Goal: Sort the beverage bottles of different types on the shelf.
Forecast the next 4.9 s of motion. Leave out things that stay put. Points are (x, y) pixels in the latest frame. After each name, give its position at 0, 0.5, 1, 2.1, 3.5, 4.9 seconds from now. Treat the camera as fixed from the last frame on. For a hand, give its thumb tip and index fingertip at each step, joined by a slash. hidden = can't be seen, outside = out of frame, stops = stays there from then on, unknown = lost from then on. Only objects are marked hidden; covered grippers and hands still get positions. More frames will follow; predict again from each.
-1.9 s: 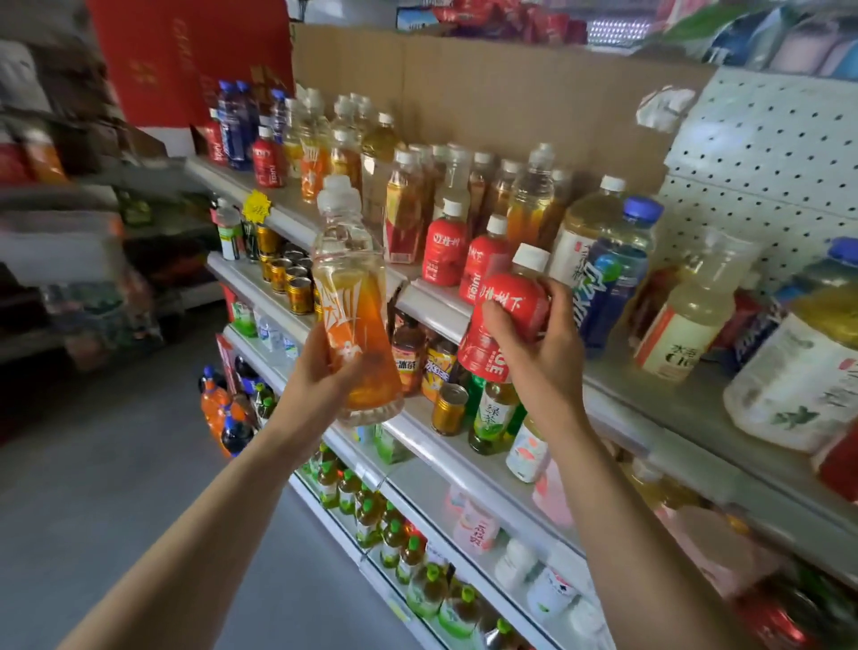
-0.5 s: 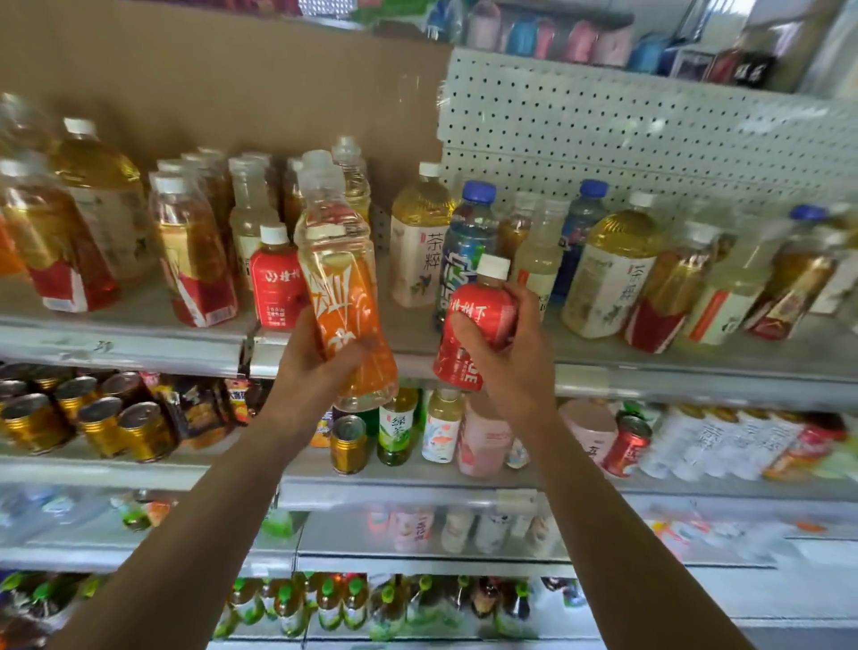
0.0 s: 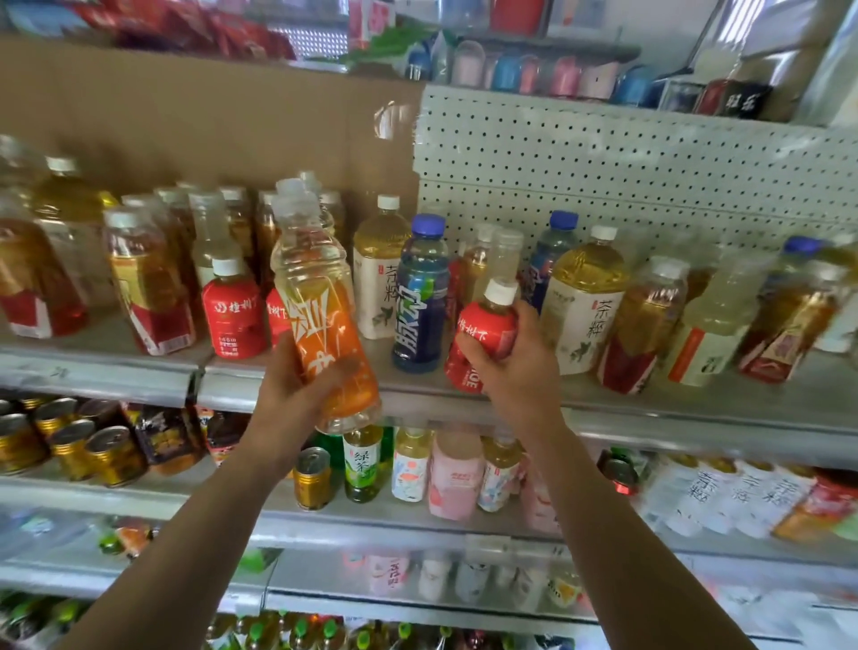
orange sports drink bottle: (322, 311) (291, 319) (304, 314) (347, 326) (630, 335) (626, 326)
small red juice bottle: (483, 339) (417, 331) (431, 326) stops
pale yellow C100 bottle: (503, 265) (503, 265) (494, 291) (485, 304) (750, 368) (750, 332)
left hand: (361, 361)/(330, 320) (333, 373)/(297, 327) (333, 366)/(310, 322) (381, 351)/(349, 332) (652, 362)/(634, 336) (658, 349)/(614, 323)
right hand: (457, 335)/(503, 296) (399, 323)/(441, 284) (455, 314)/(480, 292) (467, 283)/(505, 252) (746, 350)/(787, 327) (744, 333)/(777, 308)

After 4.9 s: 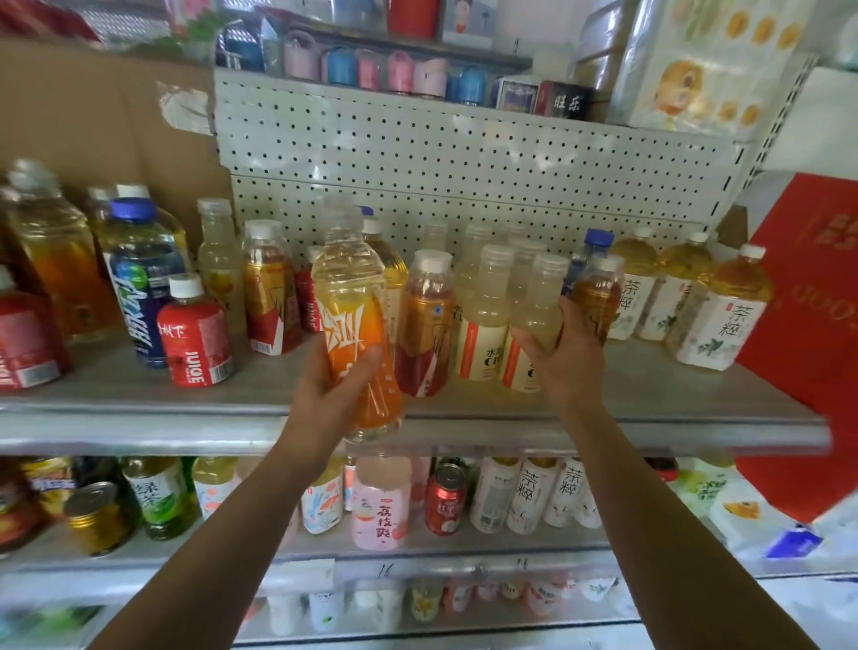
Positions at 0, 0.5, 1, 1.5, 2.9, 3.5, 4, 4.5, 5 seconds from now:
orange sports drink bottle: (355, 326) (330, 335) (240, 353) (55, 386) outside outside outside outside outside
gold and red energy drink bottle: (425, 326) (425, 326) (413, 331) (300, 333) outside outside outside outside outside
left hand: (376, 349)/(356, 323) (351, 358)/(329, 329) (261, 372)/(232, 349) (90, 409)/(70, 390) outside outside outside outside outside
right hand: (512, 327)/(549, 300) (445, 300)/(485, 252) (382, 328)/(445, 282) (249, 333)/(325, 265) outside outside outside outside outside

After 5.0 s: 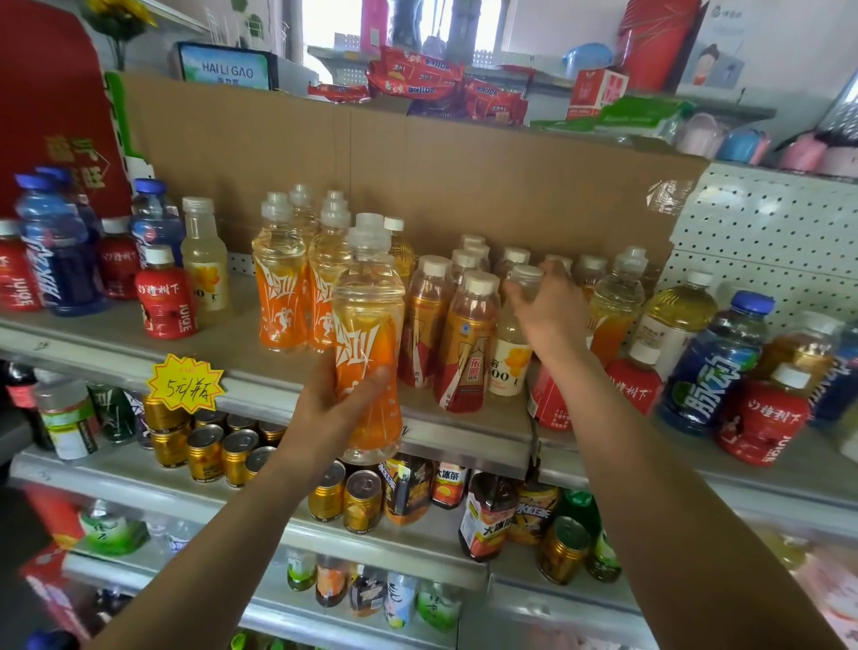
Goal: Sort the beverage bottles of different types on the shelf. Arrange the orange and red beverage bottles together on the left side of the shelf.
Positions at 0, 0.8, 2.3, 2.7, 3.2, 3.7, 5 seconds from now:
orange sports drink bottle: (367, 340) (379, 350) outside (41, 270) (233, 270) (277, 276) (271, 269)
pale yellow C100 bottle: (511, 335) (519, 351) (171, 301) (183, 304) (277, 345) (295, 326) (275, 332)
pale yellow C100 bottle: (204, 261) (204, 261) (204, 261) (204, 261) (204, 261) (204, 261) (165, 245)
left hand: (383, 366)/(362, 334) (393, 374)/(377, 352) outside (57, 287)/(76, 281) (254, 292)/(253, 278) (298, 303)/(291, 276) (154, 162)/(188, 174)
right hand: (508, 279)/(539, 270) (514, 317)/(540, 308) (162, 247)/(174, 236) (169, 247)/(197, 238) (269, 282)/(294, 277) (287, 268)/(314, 265) (274, 273)/(292, 261)

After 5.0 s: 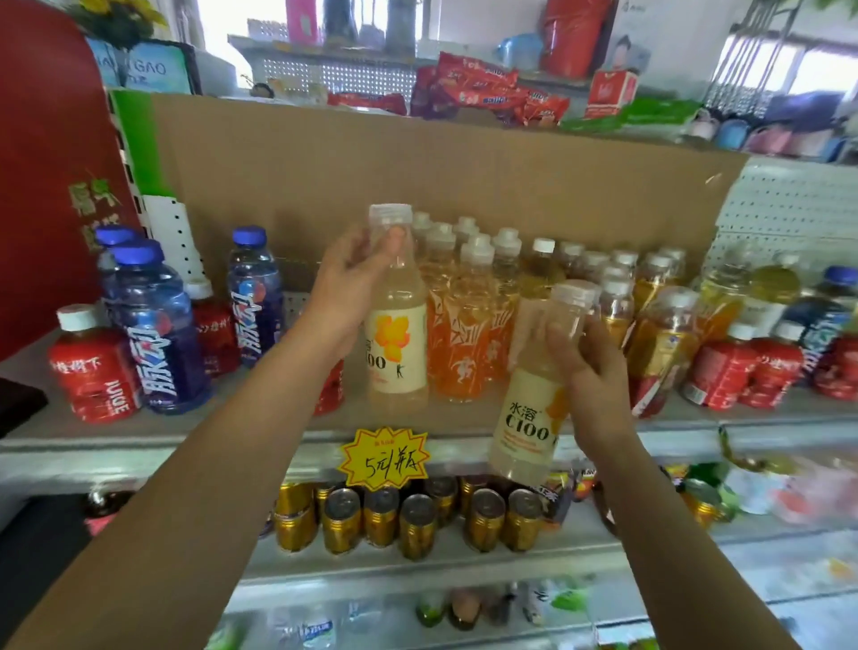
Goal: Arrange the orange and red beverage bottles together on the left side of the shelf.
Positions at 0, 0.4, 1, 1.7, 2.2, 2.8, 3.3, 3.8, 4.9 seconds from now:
pale yellow C100 bottle: (542, 386) (681, 452) outside outside outside outside outside outside outside
pale yellow C100 bottle: (395, 315) (552, 444) outside outside outside outside outside outside outside
left hand: (402, 223)/(397, 228) (616, 356)/(553, 341) outside outside outside outside outside outside outside
right hand: (549, 326)/(550, 310) (702, 391)/(701, 379) outside outside outside outside outside outside outside

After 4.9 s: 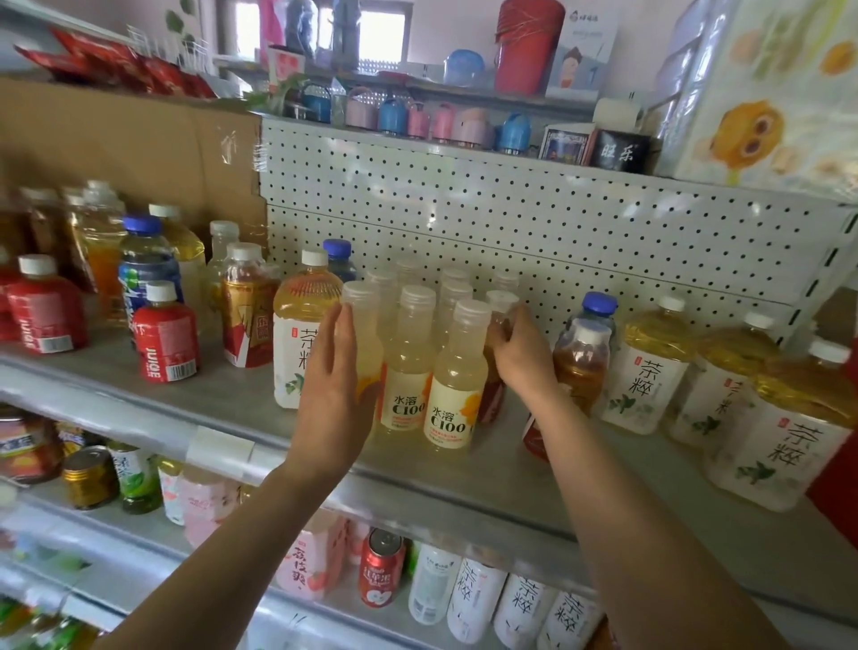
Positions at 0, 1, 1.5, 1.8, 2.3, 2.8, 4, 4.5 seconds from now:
pale yellow C100 bottle: (362, 355) (371, 378) (371, 378) (371, 378) (371, 378) (371, 378) hidden hidden
gold and red energy drink bottle: (493, 355) (534, 412) (559, 418) (574, 427) (490, 419) outside outside outside
gold and red energy drink bottle: (574, 382) (574, 401) (627, 431) (627, 430) (595, 418) (232, 435) outside outside
left hand: (376, 381)/(342, 305) (540, 419)/(506, 348) (571, 438)/(525, 351) (595, 460)/(551, 376) (515, 439)/(464, 371) (9, 485)/(1, 413) outside outside
right hand: (487, 318)/(498, 313) (575, 352)/(601, 336) (638, 391)/(664, 368) (637, 399)/(653, 384) (614, 370)/(598, 366) (185, 373)/(240, 379) outside outside

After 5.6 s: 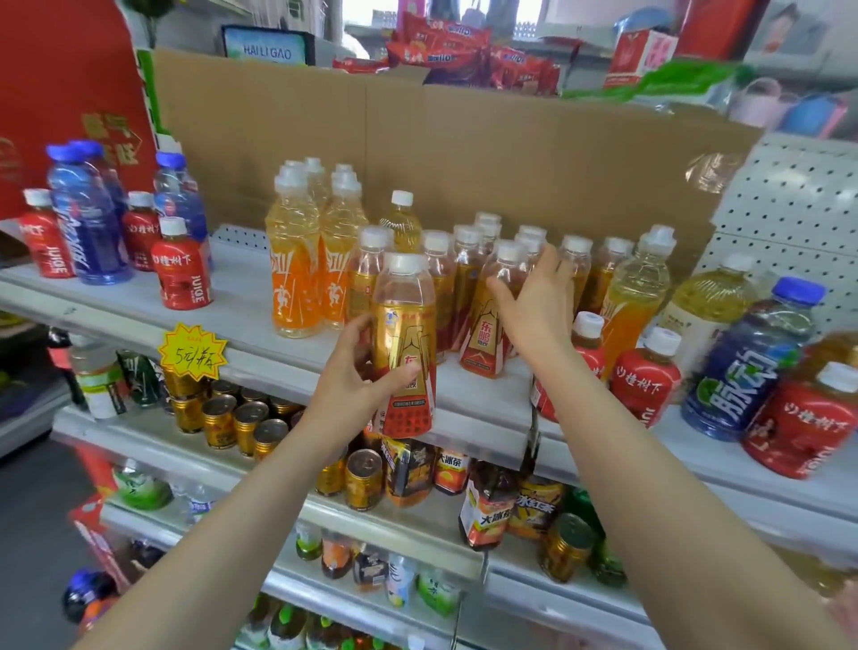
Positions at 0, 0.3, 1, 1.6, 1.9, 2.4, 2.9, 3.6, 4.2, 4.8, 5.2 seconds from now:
gold and red energy drink bottle: (404, 348) (449, 343) (481, 331) (487, 324) stops
gold and red energy drink bottle: (366, 281) (366, 281) (371, 302) (390, 311) stops
small red juice bottle: (579, 359) (579, 359) (579, 359) (579, 359) (579, 359) (579, 359) (573, 371) (645, 377) (817, 426) (795, 441) (784, 442)
small red juice bottle: (642, 381) (642, 381) (642, 381) (642, 381) (642, 381) (642, 381) (642, 387) (821, 414) outside outside outside
left hand: (419, 365)/(384, 313) (469, 359)/(433, 303) (388, 305)/(349, 268) (403, 314)/(370, 273) (399, 315)/(371, 271) (536, 362)/(525, 311) (595, 385)/(555, 333) (673, 393)/(615, 337) outside/(789, 373) (837, 463)/(758, 395) (824, 466)/(750, 395)
right hand: (491, 273)/(544, 241) (434, 279)/(461, 284) (477, 284)/(505, 243) (477, 280)/(511, 247) (501, 289)/(528, 250) (641, 370)/(686, 337) (630, 379)/(653, 341) (794, 396)/(825, 359) outside (855, 418)/outside outside

